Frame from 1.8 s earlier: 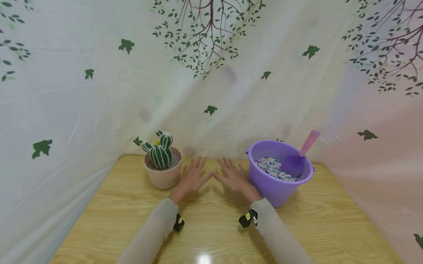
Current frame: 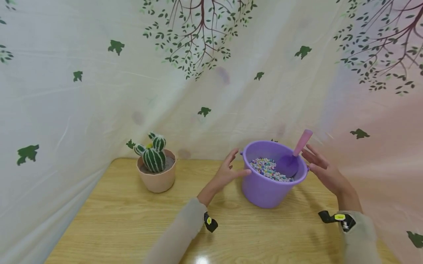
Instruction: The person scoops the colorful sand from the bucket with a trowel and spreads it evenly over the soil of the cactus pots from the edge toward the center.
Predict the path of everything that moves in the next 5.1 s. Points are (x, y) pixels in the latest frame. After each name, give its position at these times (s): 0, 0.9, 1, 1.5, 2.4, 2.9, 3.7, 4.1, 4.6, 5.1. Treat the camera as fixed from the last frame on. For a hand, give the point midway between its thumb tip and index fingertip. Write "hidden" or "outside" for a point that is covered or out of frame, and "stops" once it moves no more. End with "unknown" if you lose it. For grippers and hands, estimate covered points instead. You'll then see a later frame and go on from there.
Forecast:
purple plastic bucket: (272, 177) (263, 174) (256, 172) (236, 167) (227, 165) stops
purple trowel with pink handle: (295, 155) (295, 155) (295, 155) (295, 155) (295, 155) (295, 155) (295, 155) (295, 155) (243, 141) (241, 142)
left hand: (245, 159) (239, 158) (233, 157) (212, 153) (203, 150) (202, 149) (203, 148) (207, 148) (208, 148) unknown
right hand: (308, 155) (291, 161) (283, 159) (262, 153) (252, 150) (251, 151) (250, 147) (251, 123) (252, 124) (254, 128)

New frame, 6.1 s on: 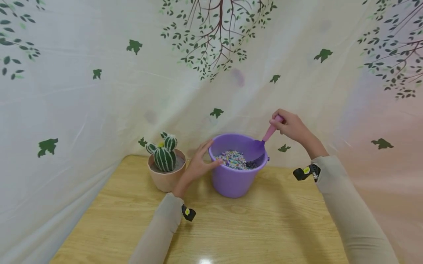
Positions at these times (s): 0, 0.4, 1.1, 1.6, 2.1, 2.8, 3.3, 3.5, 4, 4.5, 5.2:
purple trowel with pink handle: (263, 142) (262, 141) (252, 152) (251, 153) (247, 154) (245, 153) (245, 152) (245, 152) (245, 151) (245, 150) (250, 149)
right hand: (271, 122) (269, 122) (262, 140) (261, 142) (257, 142) (257, 142) (258, 141) (258, 141) (257, 141) (258, 141) (267, 141)

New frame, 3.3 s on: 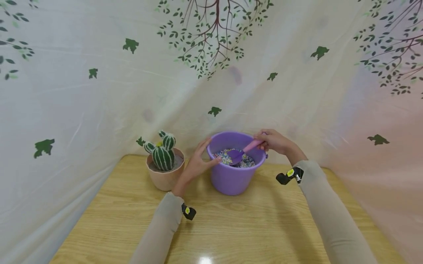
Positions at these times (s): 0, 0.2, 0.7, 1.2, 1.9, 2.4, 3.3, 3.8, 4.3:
purple trowel with pink handle: (243, 150) (243, 150) (243, 149) (243, 148) (248, 147) (252, 146) (250, 144) (231, 140) (211, 147)
left hand: (217, 148) (217, 148) (217, 148) (216, 148) (217, 148) (217, 148) (206, 142) (156, 129) (142, 148)
right hand: (256, 139) (256, 139) (255, 139) (257, 139) (265, 139) (269, 139) (267, 137) (250, 132) (229, 136)

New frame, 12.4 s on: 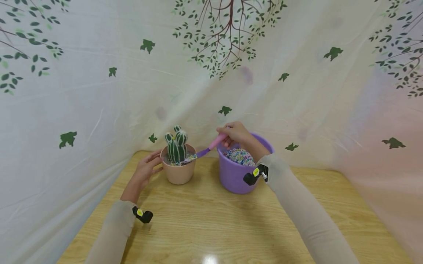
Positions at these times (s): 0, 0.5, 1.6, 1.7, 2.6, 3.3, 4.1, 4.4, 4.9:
purple trowel with pink handle: (209, 148) (208, 148) (207, 150) (207, 150) (204, 149) (205, 147) (212, 142) (226, 134) (259, 134)
left hand: (163, 153) (163, 153) (163, 153) (163, 153) (163, 151) (163, 150) (164, 150) (164, 150) (157, 137)
right hand: (219, 133) (218, 133) (216, 138) (216, 138) (214, 135) (215, 131) (224, 127) (244, 123) (275, 126)

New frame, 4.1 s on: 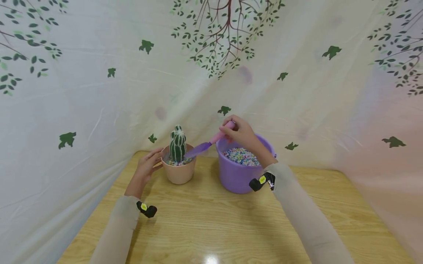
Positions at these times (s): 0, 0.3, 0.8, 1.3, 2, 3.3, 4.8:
purple trowel with pink handle: (211, 142) (225, 134) (258, 133) (265, 139) (268, 142) (260, 150) (257, 149)
left hand: (163, 150) (163, 150) (156, 137) (219, 144) (221, 149) stops
right hand: (223, 127) (243, 123) (274, 125) (276, 129) (275, 126) (270, 143) (270, 140)

